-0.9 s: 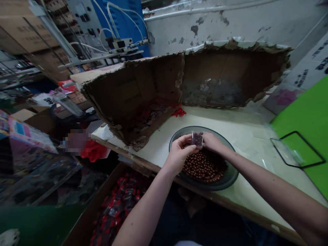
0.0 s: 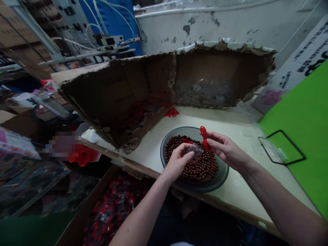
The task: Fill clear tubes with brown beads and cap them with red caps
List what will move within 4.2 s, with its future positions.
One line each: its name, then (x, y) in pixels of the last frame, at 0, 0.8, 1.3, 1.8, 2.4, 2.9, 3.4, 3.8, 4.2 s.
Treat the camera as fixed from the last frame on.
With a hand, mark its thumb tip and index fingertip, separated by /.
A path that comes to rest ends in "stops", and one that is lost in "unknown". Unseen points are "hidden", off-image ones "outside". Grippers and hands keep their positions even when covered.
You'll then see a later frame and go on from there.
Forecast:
clear plastic tube: (195, 150) (193, 150) (195, 150) (191, 152) (192, 152) (192, 153) (192, 155) (195, 157) (192, 160)
red flip cap: (204, 139) (194, 139) (195, 140) (192, 143) (193, 143) (192, 145) (193, 146) (199, 148) (199, 153)
right hand: (207, 140)/(201, 133) (200, 145)/(196, 138) (200, 147)/(197, 139) (198, 153)/(196, 141) (200, 154)/(197, 140) (197, 157)/(192, 143) (200, 154)/(194, 142) (205, 145)/(198, 136) (198, 130)/(193, 129)

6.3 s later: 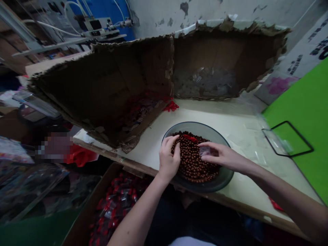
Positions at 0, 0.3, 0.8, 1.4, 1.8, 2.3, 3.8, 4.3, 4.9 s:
clear plastic tube: (204, 151) (201, 147) (185, 152) (194, 145) (195, 143) (178, 139) (186, 148) (194, 155) (201, 171)
red flip cap: (190, 138) (190, 138) (190, 138) (190, 138) (189, 138) (188, 137) (189, 142) (203, 151) (209, 172)
left hand: (177, 144)/(180, 137) (175, 144)/(179, 139) (173, 144)/(178, 139) (192, 151)/(195, 141) (195, 147)/(196, 141) (179, 138)/(180, 136) (190, 146)/(192, 148) (199, 143)/(195, 154) (202, 152)/(197, 169)
right hand: (204, 155)/(198, 148) (202, 148)/(202, 150) (186, 156)/(182, 154) (196, 149)/(196, 138) (200, 143)/(192, 134) (193, 140)/(192, 138) (192, 145)/(190, 144) (192, 128)/(189, 129) (199, 137)/(188, 141)

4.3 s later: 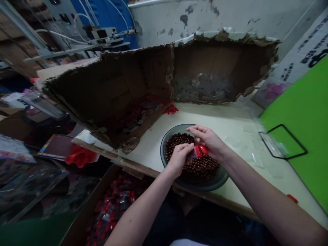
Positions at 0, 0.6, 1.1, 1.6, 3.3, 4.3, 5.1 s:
clear plastic tube: (191, 155) (198, 170) hidden hidden hidden hidden hidden
red flip cap: (199, 150) (204, 169) hidden hidden hidden hidden hidden
small bunch of red caps: hidden hidden hidden hidden (168, 122) (201, 130) (201, 130)
left hand: (196, 143)/(192, 154) (198, 151)/(194, 168) (85, 216)/(92, 223) outside (147, 115)/(140, 114) (150, 113)/(152, 108) (152, 123)/(153, 118)
right hand: (189, 129)/(187, 130) (195, 137)/(186, 141) unknown

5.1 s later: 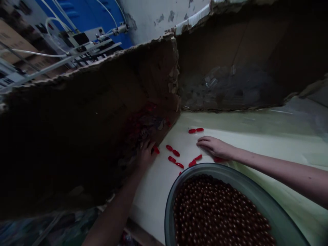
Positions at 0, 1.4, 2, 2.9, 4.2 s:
gray bowl of brown beads: (228, 217) outside (240, 241) (237, 242) outside
red flip cap: (173, 150) (173, 150) (173, 150) (173, 150) (197, 157)
small bunch of red caps: (219, 159) (219, 159) (219, 159) (219, 159) (230, 163)
left hand: (154, 150)/(155, 142) (149, 143)/(146, 133) outside/(185, 199) outside/(181, 198) (195, 158)/(195, 157)
right hand: (202, 146)/(195, 146) (211, 177)/(202, 169) (293, 236)/(286, 216) outside/(318, 212) (229, 167)/(225, 161)

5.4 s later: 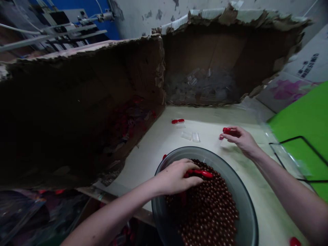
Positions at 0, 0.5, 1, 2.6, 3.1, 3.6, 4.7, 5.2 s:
small bunch of red caps: (229, 132) (229, 130) (223, 157) hidden hidden hidden hidden hidden
handful of red caps: hidden hidden hidden hidden (138, 136) (142, 130) (176, 168) hidden
left hand: (203, 181)/(204, 171) (222, 143)/(214, 134) (196, 132)/(199, 127) (126, 118)/(124, 118) (125, 120)/(132, 121) (129, 119)/(133, 118) unknown
right hand: (221, 135)/(224, 131) (222, 133)/(226, 127) (219, 162)/(217, 154) (146, 120)/(151, 118) (130, 122)/(132, 125) (132, 123)/(135, 128) (134, 125)/(134, 126) (148, 128)/(147, 128)

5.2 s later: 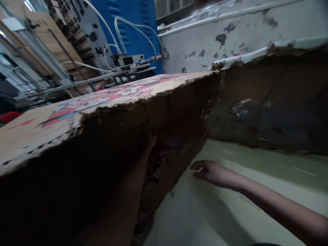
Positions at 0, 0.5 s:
left hand: (158, 132)/(155, 129) (167, 131)/(165, 130)
right hand: (195, 174)/(190, 169) (219, 192)/(210, 186)

